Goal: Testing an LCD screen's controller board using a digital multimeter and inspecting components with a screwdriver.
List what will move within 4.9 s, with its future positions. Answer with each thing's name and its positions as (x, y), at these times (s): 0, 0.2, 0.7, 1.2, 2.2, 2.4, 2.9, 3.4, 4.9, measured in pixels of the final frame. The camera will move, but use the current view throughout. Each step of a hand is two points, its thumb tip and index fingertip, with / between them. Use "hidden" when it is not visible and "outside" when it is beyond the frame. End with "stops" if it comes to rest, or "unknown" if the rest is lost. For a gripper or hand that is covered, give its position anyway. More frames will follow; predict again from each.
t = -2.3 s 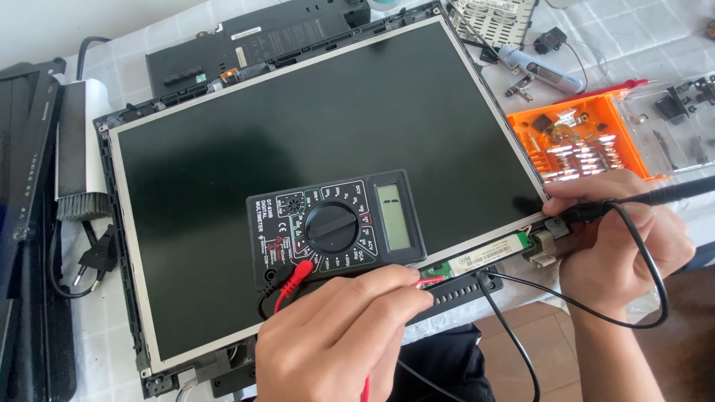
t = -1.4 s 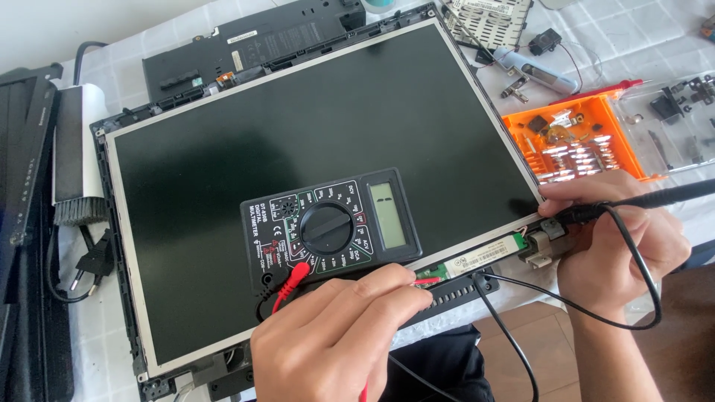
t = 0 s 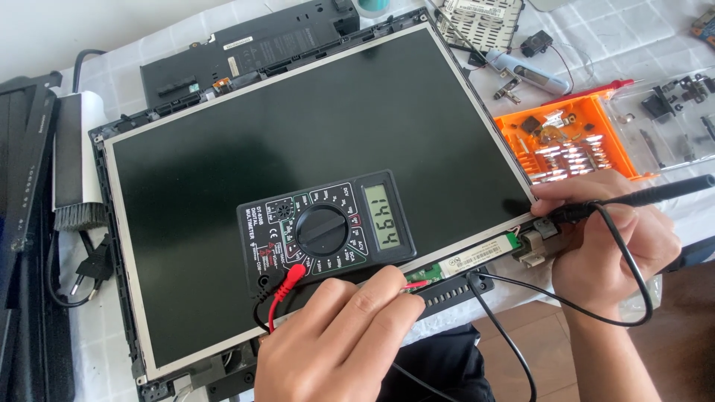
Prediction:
red test lead: (414, 286) (413, 285) (408, 287) (405, 289) (407, 289) (407, 289) (409, 291) (401, 312) (322, 334)
black test probe with cable: (635, 200) (635, 199) (632, 199) (633, 198) (633, 200) (633, 200) (634, 198) (632, 202) (596, 211)
left hand: (408, 322)/(413, 325) (413, 320)/(412, 327) (387, 328)/(401, 334) (320, 342)/(387, 337) (338, 306)/(389, 321) (340, 309)/(387, 327) (344, 322)/(390, 332) (358, 325)/(392, 319) (322, 314)/(340, 311)

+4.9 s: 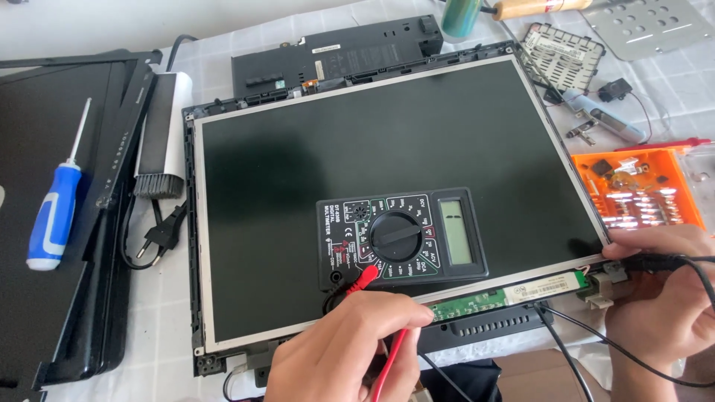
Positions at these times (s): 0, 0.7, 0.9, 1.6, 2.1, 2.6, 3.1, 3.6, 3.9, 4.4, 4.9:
red test lead: (400, 337) (402, 339) (404, 343) (404, 346) (411, 344) (410, 345) (425, 343) (434, 341) (434, 342) (450, 338) (451, 339)
black test probe with cable: (670, 264) (686, 262) (688, 263) (688, 263) (688, 263) (693, 263) (695, 264) (699, 264) (705, 265) stops
left hand: (398, 318)/(424, 318) (400, 324)/(426, 320) (401, 330)/(427, 331) (396, 341)/(427, 341) (404, 331)/(436, 336) (396, 334)/(434, 334) (416, 317)/(448, 335) (421, 314)/(457, 333) (420, 313)/(460, 333) (421, 314)/(477, 331) (440, 308)/(474, 331)
right hand: (703, 254)/(623, 239) outside/(615, 237) outside/(617, 237) (713, 267)/(615, 238) (714, 266)/(614, 238) (714, 265)/(618, 237) (711, 258)/(617, 234) (705, 252)/(617, 235) outside/(616, 232) outside/(618, 232) (714, 267)/(619, 231)

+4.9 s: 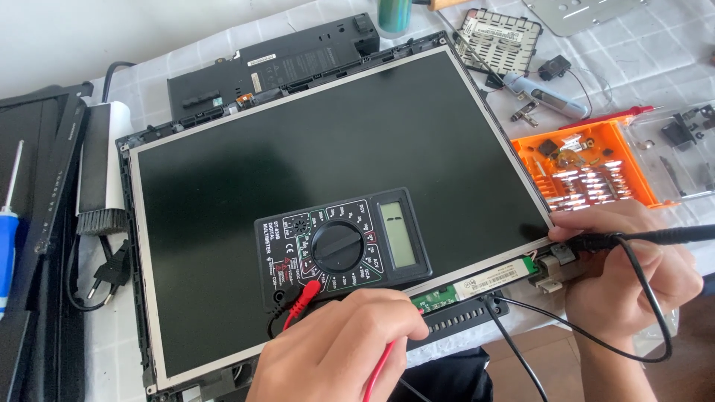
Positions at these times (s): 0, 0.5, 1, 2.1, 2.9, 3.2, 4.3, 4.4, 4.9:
red test lead: (389, 348) (393, 343) (398, 339) (400, 339) (394, 341) (397, 341) stops
left hand: (378, 317)/(411, 337) (375, 317)/(412, 332) (387, 313)/(416, 332) (389, 314)/(420, 328) (380, 314)/(420, 331) (398, 316)/(422, 328) (391, 311)/(423, 328) (399, 313)/(426, 327) (393, 314)/(426, 326)

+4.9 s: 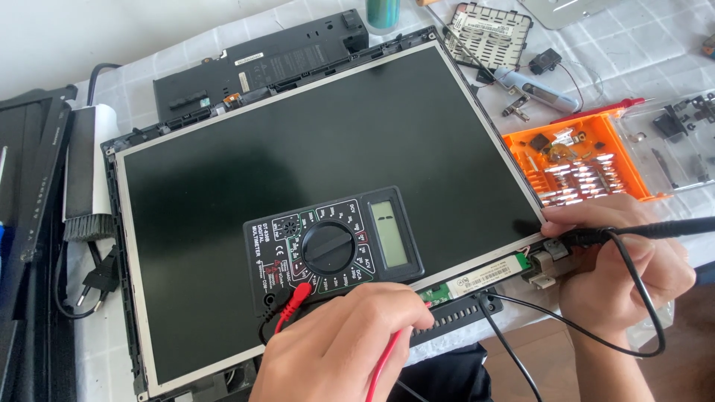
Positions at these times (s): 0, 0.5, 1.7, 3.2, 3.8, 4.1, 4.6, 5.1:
black digital multimeter: (333, 250) (333, 250) (333, 250) (303, 278) stops
red test lead: (395, 339) (400, 339) (367, 337) outside stops
black test probe with cable: (640, 232) (641, 232) (619, 218) (401, 178) stops
left hand: (385, 315)/(418, 326) (383, 313)/(422, 326) (384, 335)/(398, 344) (292, 339)/(259, 245) (306, 338)/(268, 234) (303, 336)/(268, 232) (306, 338)/(270, 235) (305, 345)/(272, 238)
right hand: (633, 236)/(555, 210) (634, 236)/(555, 210) (619, 224)/(542, 219) (332, 310)/(297, 264) (288, 275)/(337, 255) (292, 271)/(329, 244) (288, 266)/(355, 261) (294, 258)/(372, 263)

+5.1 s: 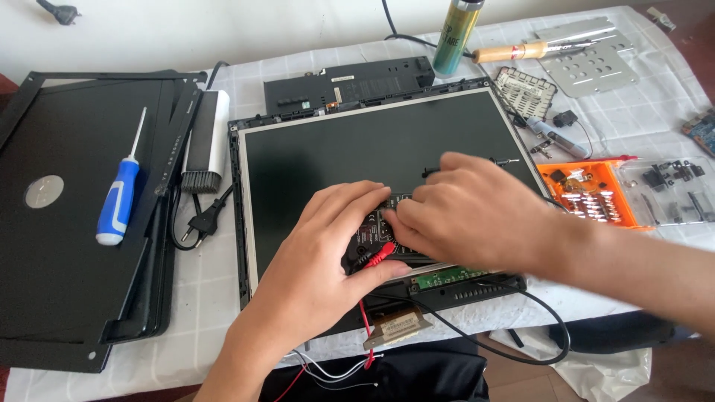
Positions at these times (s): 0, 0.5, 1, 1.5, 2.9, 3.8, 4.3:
black digital multimeter: (391, 233) (406, 229) (405, 227) (406, 229) (406, 234) stops
right hand: (385, 219)/(442, 232) (418, 244)/(399, 221) (415, 243)/(396, 211) (408, 243)/(413, 208) (401, 249)/(417, 214) (407, 235)/(424, 218) (404, 237)/(427, 224)

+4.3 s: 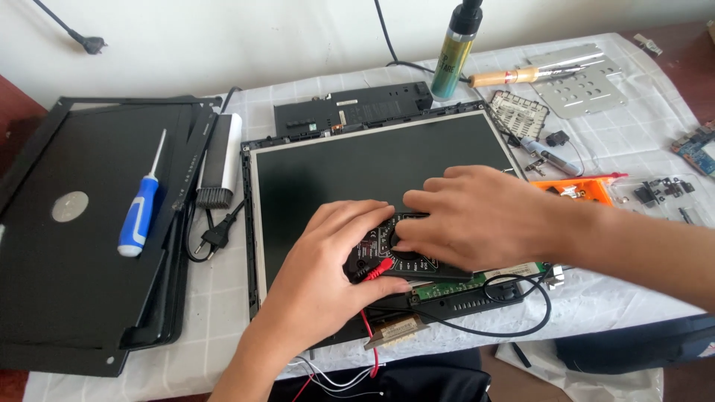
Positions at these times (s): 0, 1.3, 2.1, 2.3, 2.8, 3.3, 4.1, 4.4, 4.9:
black digital multimeter: (402, 249) (396, 248) (417, 245) (438, 239) (558, 221) (485, 393) (478, 364) (517, 181) (571, 109)
red test lead: (368, 328) (368, 328) (368, 328) (378, 346) (369, 285) (382, 339) (393, 285) (312, 210) (614, 80)
black test probe with cable: hidden (501, 187) (501, 187) (495, 198) (480, 223) (465, 249) (336, 259) (281, 263) (623, 34)
left hand: (409, 286)/(392, 210) (407, 285)/(380, 199) (411, 285)/(393, 203) (435, 292)/(406, 188) (499, 319)/(440, 194) (454, 334)/(452, 312) (456, 219)/(425, 221) (492, 255)/(478, 224) (638, 124)/(571, 13)
right hand: (403, 250)/(425, 237) (393, 251)/(424, 244) (524, 323)/(510, 286) (502, 307)/(506, 191) (618, 269)/(589, 163) outside/(486, 357) (525, 365)/(487, 335) (544, 193)/(519, 148) (677, 111)/(554, 93)

